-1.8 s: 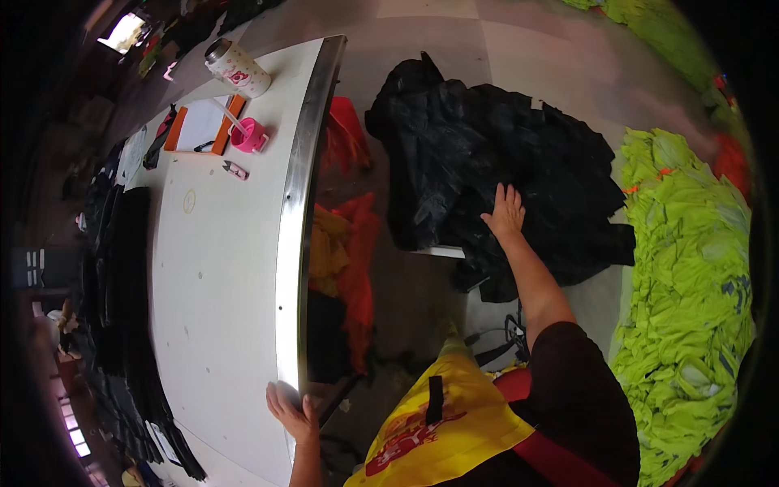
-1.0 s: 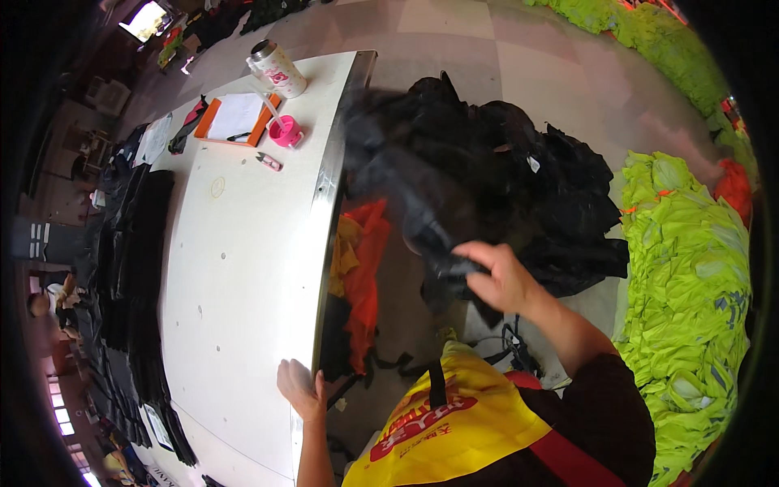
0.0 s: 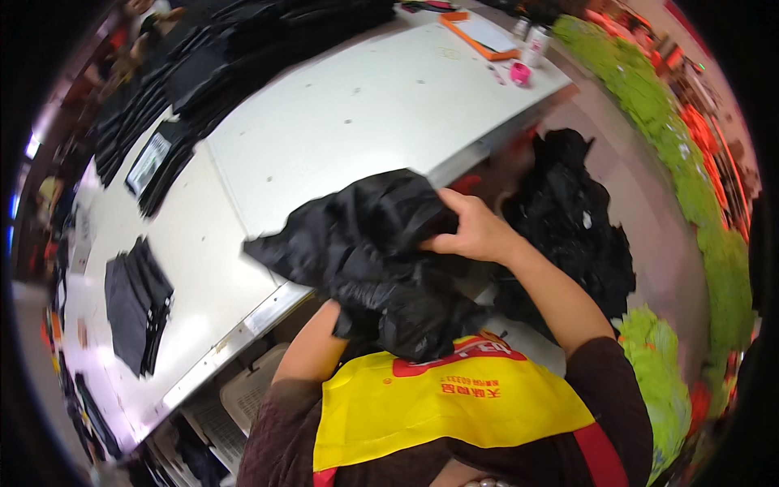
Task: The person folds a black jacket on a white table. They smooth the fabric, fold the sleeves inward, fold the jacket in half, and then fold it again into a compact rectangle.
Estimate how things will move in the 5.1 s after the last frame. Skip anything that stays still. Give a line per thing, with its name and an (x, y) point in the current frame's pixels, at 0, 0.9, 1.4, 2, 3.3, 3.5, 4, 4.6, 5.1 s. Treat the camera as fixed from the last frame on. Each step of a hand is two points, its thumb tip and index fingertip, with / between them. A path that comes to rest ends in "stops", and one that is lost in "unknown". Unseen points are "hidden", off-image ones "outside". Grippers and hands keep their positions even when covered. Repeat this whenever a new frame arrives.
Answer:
black hooded jacket: (371, 262) (392, 232) (394, 310) (416, 290) (319, 177) (308, 185) (304, 164) (286, 165) (274, 157)
left hand: (389, 229)/(386, 217) (362, 302)/(370, 284) (333, 302)/(321, 279) (337, 361)/(333, 339) (256, 275)/(246, 284) (197, 292)/(196, 295) (311, 173)/(287, 160) (311, 140)/(296, 129) (271, 139)/(252, 130)
right hand: (429, 249)/(421, 196) (430, 210)/(420, 154) (503, 325)/(476, 304) (531, 302)/(497, 286) (400, 165)/(414, 138) (416, 159)/(432, 149) (315, 135)/(302, 108) (242, 95)/(223, 72) (306, 126)/(274, 121)

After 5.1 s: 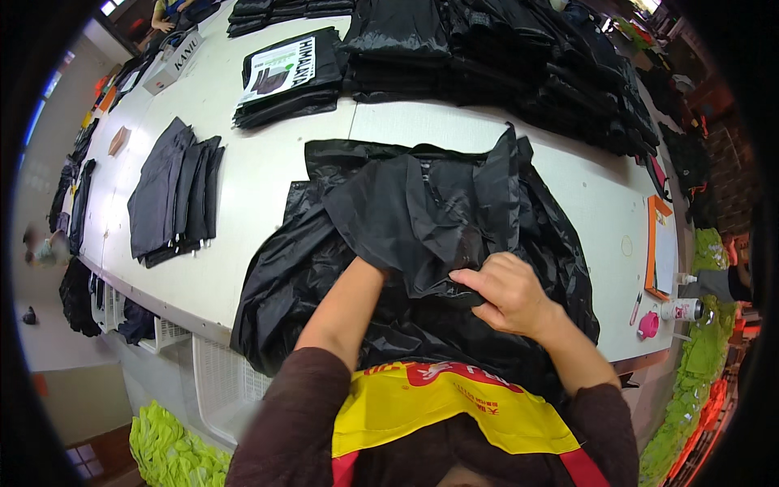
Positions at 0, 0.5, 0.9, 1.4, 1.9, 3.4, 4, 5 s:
black hooded jacket: (420, 268) (419, 285) (421, 292) (426, 293) (422, 287) (432, 279) (413, 280) (387, 278)
left hand: (431, 210)/(421, 178) (413, 301)/(412, 303) (381, 292)/(385, 295) (329, 266)/(315, 250) (335, 231)/(328, 222) (449, 308)/(455, 264) (478, 270)/(475, 233) (317, 220)/(316, 206)
right hand: (479, 305)/(460, 276) (470, 274)/(474, 267) (421, 300)/(425, 287) (511, 279)/(508, 265) (521, 252)/(532, 253) (544, 203)/(543, 202) (515, 217)/(514, 204) (405, 183)/(429, 153)

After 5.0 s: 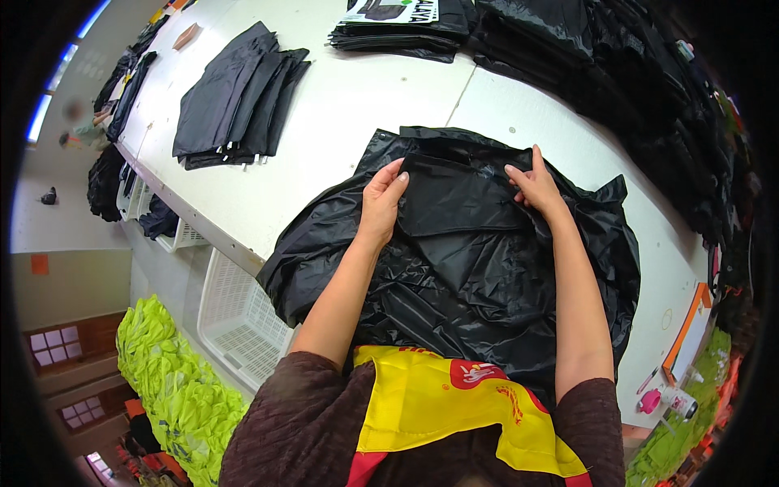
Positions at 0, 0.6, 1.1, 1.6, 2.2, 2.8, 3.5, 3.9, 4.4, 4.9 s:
black hooded jacket: (456, 262) (478, 263) (491, 270) (485, 269) (480, 274) (483, 272) (488, 267) (489, 265) (488, 259) (485, 255)
left hand: (406, 174)/(408, 159) (453, 168)/(456, 152) (526, 218)/(533, 206) (502, 242)/(510, 209) (486, 252)/(476, 229) (497, 252)/(496, 238) (500, 250)/(508, 235) (508, 235)/(515, 219) (505, 219)/(518, 204) (516, 188)/(520, 182)
right hand: (508, 169)/(538, 147) (500, 266)/(518, 232) (535, 235)/(544, 216) (507, 315)/(519, 252) (503, 276)/(507, 246) (521, 268)/(514, 255) (520, 251)/(522, 237) (522, 238)/(523, 224) (524, 220)/(524, 211) (537, 169)/(537, 167)

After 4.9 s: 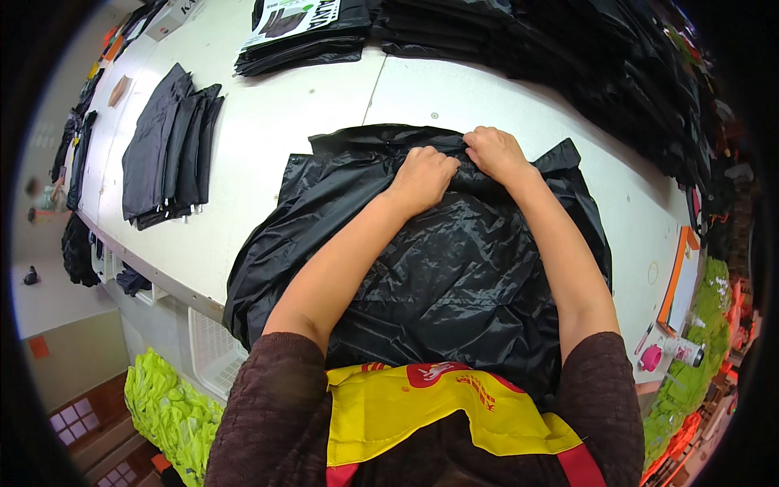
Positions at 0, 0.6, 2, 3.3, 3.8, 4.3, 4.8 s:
black hooded jacket: (432, 253) (434, 242) (478, 247) (508, 260) (511, 270) (485, 253) (464, 259)
left hand: (451, 176)/(454, 168) (463, 151)/(453, 148) (498, 163)/(493, 159) (513, 169)/(511, 158) (509, 160)/(503, 158) (369, 121)/(360, 118) (278, 170)/(265, 164)
right hand: (472, 149)/(472, 146) (473, 135)/(484, 133) (495, 158)/(496, 154) (522, 166)/(522, 163) (515, 167)/(518, 163) (518, 156)/(525, 150) (639, 327)/(642, 326)

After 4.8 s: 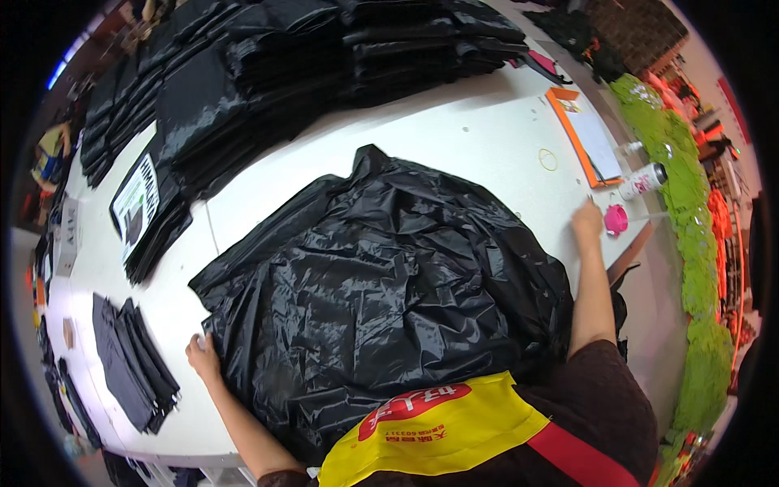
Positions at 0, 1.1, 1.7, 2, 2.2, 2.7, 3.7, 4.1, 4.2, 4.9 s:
black hooded jacket: (383, 292) (285, 359) (332, 316) (352, 302) (360, 297) (360, 348) outside (295, 376) (295, 347) (278, 467)
small pink thread snips: (590, 205) (223, 312) (255, 272) (461, 176) (471, 176) (491, 240) hidden hidden hidden hidden
left hand: (206, 333)/(196, 334) (232, 335)/(227, 336) (241, 343)/(225, 337) (246, 343)/(235, 340) (247, 371)/(233, 364) (278, 421)/(268, 406) outside unknown
right hand: (581, 208)/(584, 203) (261, 279)/(272, 269) (281, 257)/(277, 248) (448, 180)/(460, 172) (456, 186)/(465, 184) (477, 255)/(471, 242) (514, 166)/(508, 149) (447, 383)/(437, 346) (448, 380)/(438, 356) (579, 162)/(566, 145)

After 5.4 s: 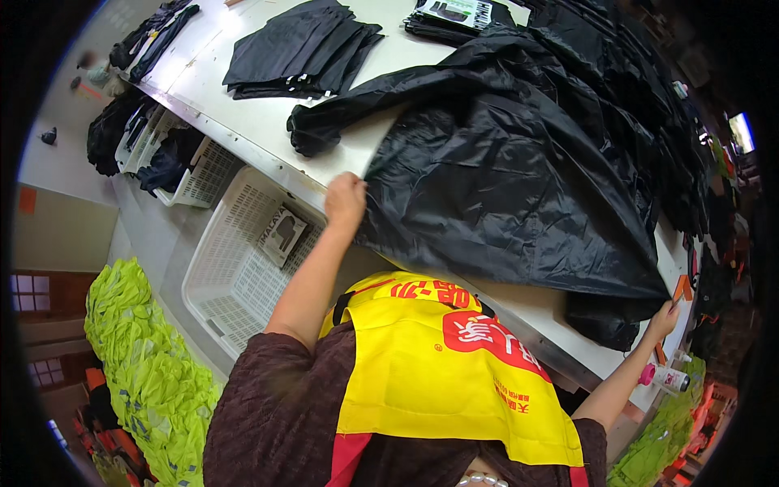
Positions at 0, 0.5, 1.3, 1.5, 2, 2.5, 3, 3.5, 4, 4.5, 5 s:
black hooded jacket: (511, 177) (502, 183) (497, 165) (496, 168) (498, 166) (473, 171) (481, 165) (506, 170) (524, 181) (498, 187) (494, 190)
small pink thread snips: hidden hidden (582, 165) (537, 162) (517, 174) (525, 188) (528, 224) (524, 184) (516, 239) (541, 244) (528, 250)
left hand: (364, 185)/(357, 185) (416, 152)/(419, 144) (397, 152)/(390, 133) (411, 139)/(399, 131) (415, 81)/(419, 81) (335, 125)/(338, 119) (327, 107)/(318, 110) (473, 220)/(474, 204) (470, 207)/(471, 210) (470, 215)/(477, 231) (481, 221)/(487, 233)
right hand: (670, 299)/(671, 299) (621, 228)/(620, 219) (581, 166)/(582, 154) (531, 159)/(527, 156) (523, 167)/(516, 146) (529, 187)/(523, 165) (528, 222)/(525, 211) (491, 187)/(490, 182) (491, 244)/(495, 236) (512, 241)/(513, 229) (512, 242)/(513, 235)

